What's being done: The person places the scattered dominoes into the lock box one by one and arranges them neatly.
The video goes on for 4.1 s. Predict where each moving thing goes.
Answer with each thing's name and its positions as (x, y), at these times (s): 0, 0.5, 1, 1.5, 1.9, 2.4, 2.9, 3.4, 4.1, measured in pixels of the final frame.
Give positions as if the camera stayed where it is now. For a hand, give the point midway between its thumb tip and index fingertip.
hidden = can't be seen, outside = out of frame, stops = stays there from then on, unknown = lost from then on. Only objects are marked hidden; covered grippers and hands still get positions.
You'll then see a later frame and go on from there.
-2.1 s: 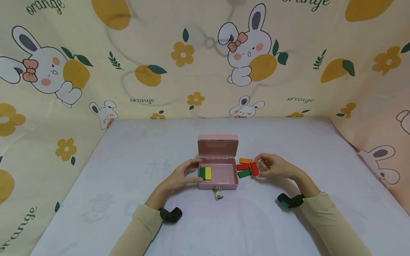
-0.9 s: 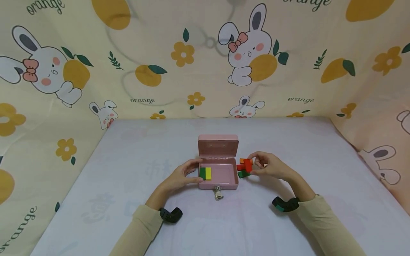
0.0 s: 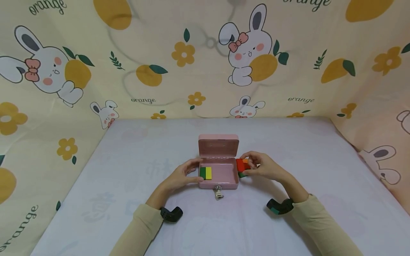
red domino: (240, 165) (235, 165) (233, 165) (231, 165) (227, 166) (223, 166) (220, 167) (219, 166) (216, 172)
right hand: (248, 167) (243, 167) (241, 166) (238, 167) (235, 167) (231, 168) (228, 168) (226, 168) (222, 172)

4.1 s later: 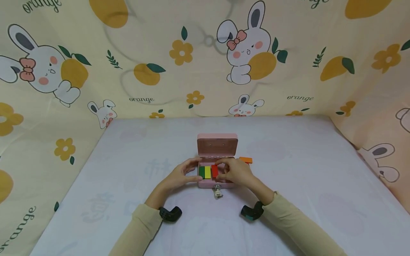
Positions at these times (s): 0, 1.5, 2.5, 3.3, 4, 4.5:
right hand: (221, 171) (220, 172) (220, 173) (223, 169) (230, 166) (235, 166)

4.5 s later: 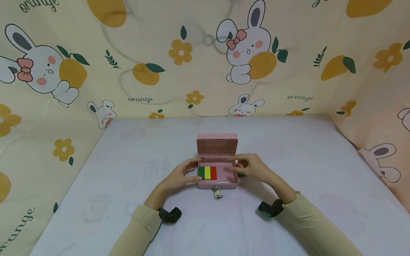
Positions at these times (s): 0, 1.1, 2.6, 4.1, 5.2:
right hand: (235, 166) (246, 164) (252, 159) stops

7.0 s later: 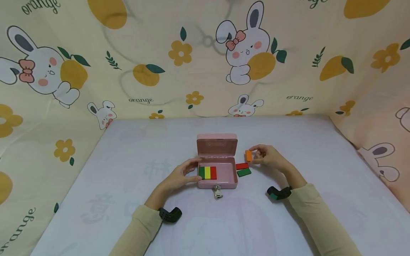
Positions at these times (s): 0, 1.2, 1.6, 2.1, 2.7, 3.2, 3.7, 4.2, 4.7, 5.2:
orange domino: (249, 156) (245, 159) (245, 160) (244, 160) (242, 161) (241, 162) (239, 163) (237, 164) (235, 165) (233, 166)
right hand: (256, 157) (253, 161) (252, 161) (251, 161) (249, 163) (247, 164) (246, 165) (245, 166) (242, 167) (240, 168)

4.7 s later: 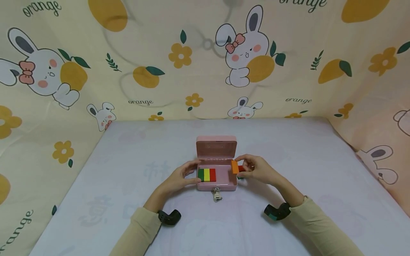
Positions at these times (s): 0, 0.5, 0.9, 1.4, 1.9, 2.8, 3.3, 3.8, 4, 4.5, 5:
orange domino: (234, 167) (233, 168) (231, 168) (230, 168) (227, 170) (223, 170) (221, 172) stops
right hand: (242, 169) (240, 170) (238, 169) (237, 170) (234, 171) (231, 171) (228, 173) (226, 175) stops

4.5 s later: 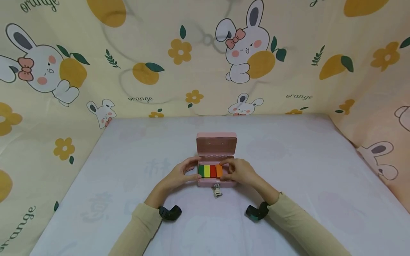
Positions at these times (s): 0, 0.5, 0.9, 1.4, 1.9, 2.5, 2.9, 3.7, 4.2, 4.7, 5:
right hand: (225, 171) (225, 170) (225, 170) (225, 170) (225, 171) (225, 171) (230, 171) (240, 166) (246, 165) (248, 168) (249, 168)

